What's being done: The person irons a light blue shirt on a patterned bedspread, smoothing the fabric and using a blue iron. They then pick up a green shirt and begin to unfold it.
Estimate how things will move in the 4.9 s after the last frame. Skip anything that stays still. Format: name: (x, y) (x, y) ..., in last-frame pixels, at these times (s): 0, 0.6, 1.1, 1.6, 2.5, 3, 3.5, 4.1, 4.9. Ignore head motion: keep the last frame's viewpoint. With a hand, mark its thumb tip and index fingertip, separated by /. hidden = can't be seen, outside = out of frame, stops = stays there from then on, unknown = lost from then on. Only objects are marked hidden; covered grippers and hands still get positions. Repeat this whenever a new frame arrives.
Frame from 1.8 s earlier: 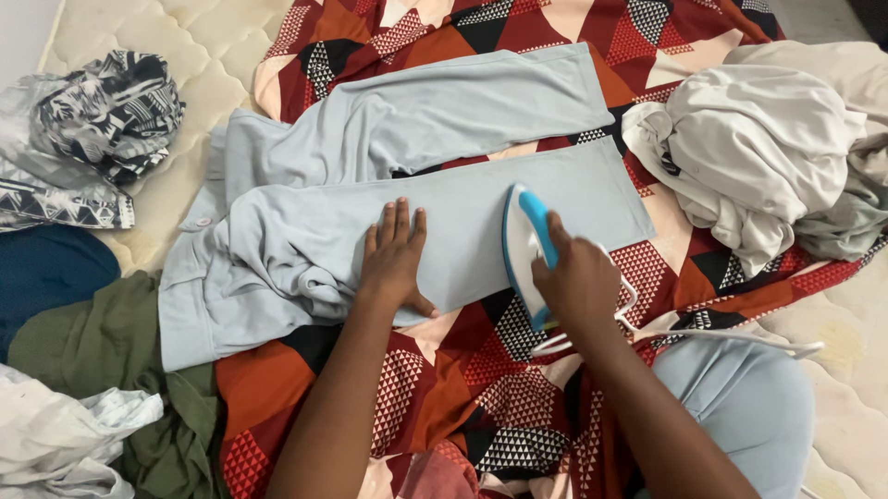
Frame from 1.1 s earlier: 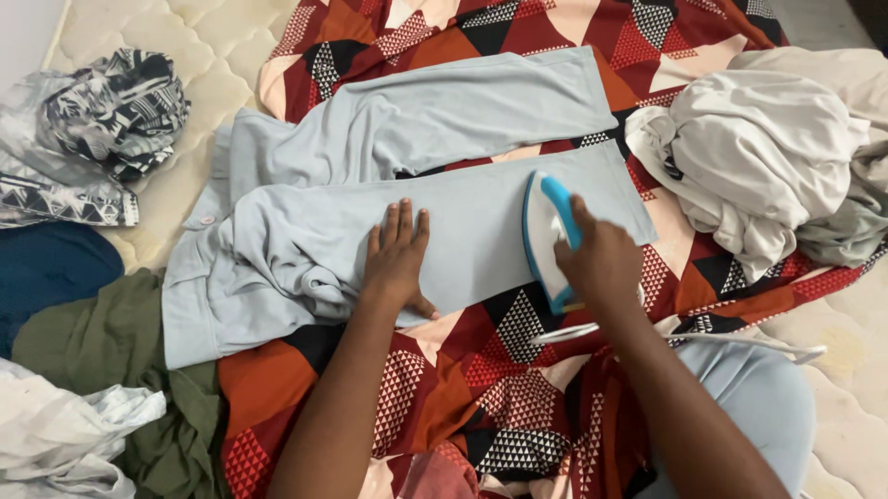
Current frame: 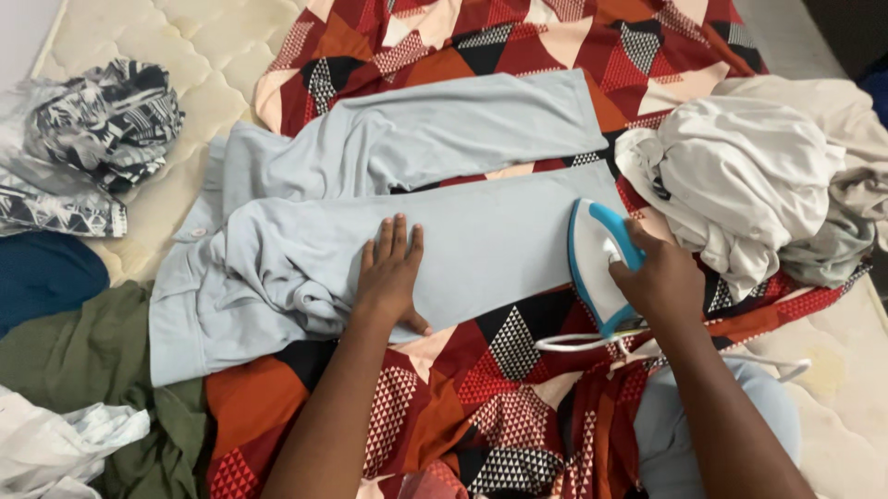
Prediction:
blue and white iron: (602, 263) (619, 252) (610, 231) (571, 228) (478, 286) (445, 263) (410, 258) (371, 259) (414, 277)
left hand: (420, 335)/(416, 225) (423, 334)/(415, 225) (422, 334)/(416, 226) (424, 334)/(416, 225) (423, 336)/(416, 226) (414, 329)/(402, 220) (389, 312)/(375, 226) (343, 244)/(342, 208) (383, 301)/(376, 222)
right hand: (616, 269)/(630, 223) (634, 254)/(651, 206) (621, 233)/(636, 189) (582, 231)/(597, 184) (487, 299)/(496, 247) (450, 268)/(462, 216) (414, 267)/(418, 214) (376, 275)/(379, 221) (418, 289)/(422, 237)

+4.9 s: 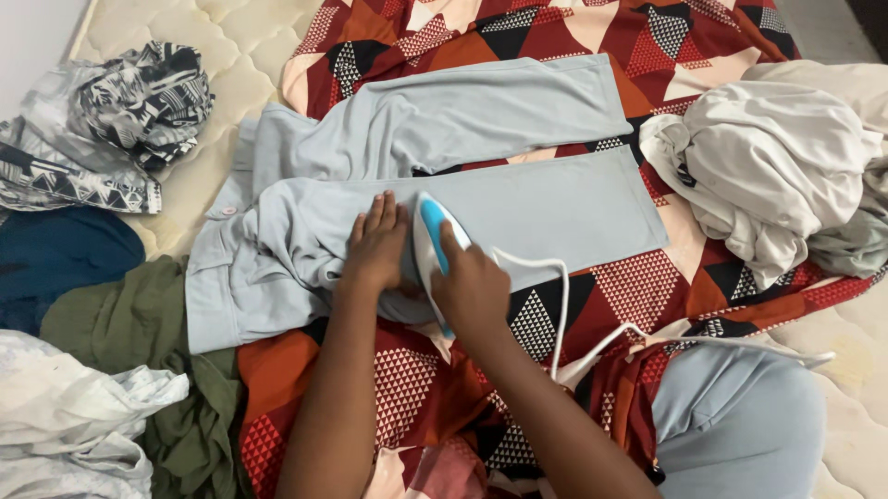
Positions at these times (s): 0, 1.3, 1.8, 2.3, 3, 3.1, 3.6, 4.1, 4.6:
blue and white iron: (437, 259) (478, 255) (490, 236) (512, 280) (534, 264) (534, 239) (531, 257) (534, 266) (576, 252)
left hand: (405, 284)/(400, 206) (437, 313)/(433, 215) (436, 310)/(435, 215) (454, 292)/(432, 222) (420, 285)/(416, 227) (418, 266)/(415, 217) (416, 268)/(408, 222) (426, 288)/(416, 223) (426, 300)/(414, 219)
right hand: (442, 272)/(446, 220) (485, 263)/(494, 213) (503, 242)/(515, 193) (533, 293)/(539, 241) (552, 277)/(562, 228) (547, 248)/(558, 199) (547, 270)/(555, 221) (552, 276)/(562, 226) (597, 260)/(609, 211)

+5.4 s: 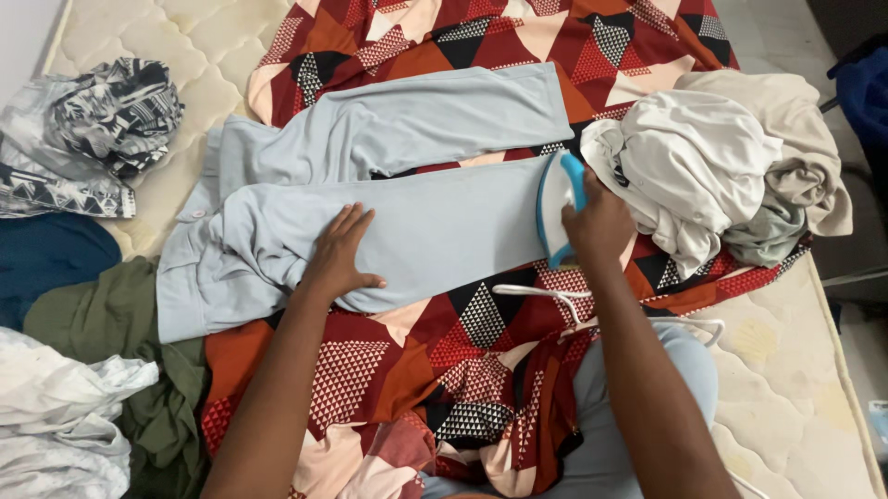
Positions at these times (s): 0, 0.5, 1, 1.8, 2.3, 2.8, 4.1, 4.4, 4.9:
blue and white iron: (559, 208) (546, 255) (465, 309) (456, 324) stops
light blue garment: (358, 194) (358, 194) (358, 194) (367, 198) (365, 185) (398, 173) (611, 135) (651, 137) (632, 169)
left hand: (381, 287)/(368, 211) (379, 292)/(370, 217) (351, 230)/(344, 213) (288, 220)/(249, 203) (286, 203)/(256, 196) (339, 208)/(320, 189) (588, 118)/(595, 114) (617, 192)/(622, 159) (479, 193)/(486, 166)
right hand: (572, 210)/(589, 172) (550, 266)/(572, 224) (488, 337)/(465, 293) (453, 222)/(461, 211) (409, 209)/(413, 171) (428, 178)/(429, 167) (627, 121)/(652, 111) (635, 160)/(667, 140) (482, 197)/(479, 189)

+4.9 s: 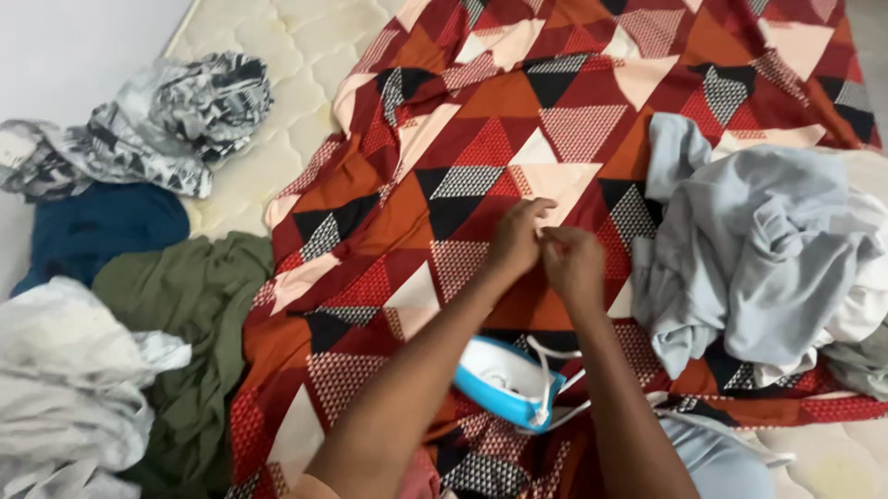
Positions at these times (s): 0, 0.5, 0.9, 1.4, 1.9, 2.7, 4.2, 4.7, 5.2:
olive green shirt: (194, 326) (194, 326) (194, 326) (194, 326) (229, 323) (218, 308) (452, 274) (460, 234) (488, 245)
left hand: (544, 232)/(556, 205) (459, 253)/(452, 220) (367, 218)/(313, 167) (229, 240)/(157, 202) (194, 287)/(130, 241) (266, 231)/(259, 202) (410, 257)/(391, 208) (421, 132)/(424, 104) (437, 240)/(409, 171)
right hand: (545, 240)/(543, 230) (456, 284)/(470, 240) (381, 241)/(425, 163) (245, 270)/(268, 189) (216, 311)/(219, 268) (306, 231)/(300, 197) (543, 278)/(554, 217) (585, 223)/(597, 222) (613, 210)/(642, 213)

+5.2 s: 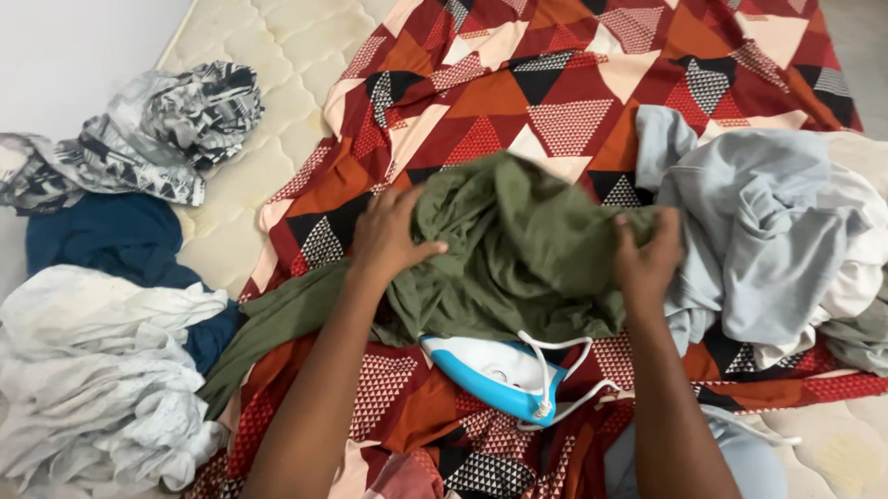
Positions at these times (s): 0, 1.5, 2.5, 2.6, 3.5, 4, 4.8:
olive green shirt: (497, 254) (498, 191) (459, 213) (455, 214) (447, 211) (449, 203) (458, 195)
left hand: (447, 249)/(418, 182) (404, 224)/(395, 207) (377, 203)/(388, 216) (362, 202)/(381, 206) (326, 190)/(328, 192) (449, 231)/(436, 229) (377, 196)/(374, 182)
right hand: (621, 217)/(650, 219) (578, 254)/(596, 205) (534, 245)/(550, 218) (523, 262)/(542, 222) (534, 304)/(538, 295) (497, 292)/(502, 279) (497, 287)/(513, 273)

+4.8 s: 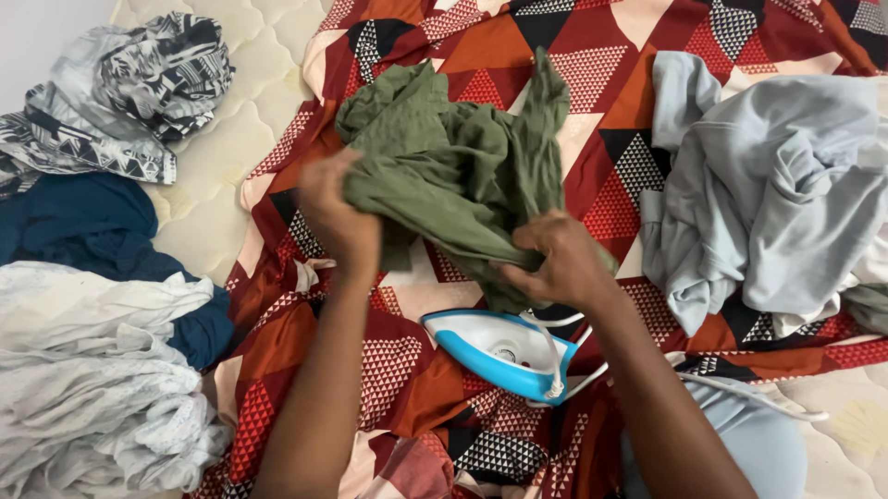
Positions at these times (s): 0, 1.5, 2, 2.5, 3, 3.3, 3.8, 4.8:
olive green shirt: (458, 173) (475, 180) (485, 176) (452, 181) (492, 181) (489, 189) (485, 257) (481, 148)
left hand: (362, 174)/(358, 159) (398, 176)/(367, 157) (376, 159)/(319, 130) (319, 163)/(312, 145) (382, 168)/(348, 118) (393, 182)/(388, 162) (436, 217)/(450, 183) (295, 164)/(307, 150)
right hand: (502, 271)/(519, 254) (580, 216)/(568, 195) (665, 186)/(668, 164) (549, 267)/(545, 211) (651, 177)/(668, 160) (596, 204)/(571, 199) (553, 278)/(541, 201) (586, 226)/(576, 254)

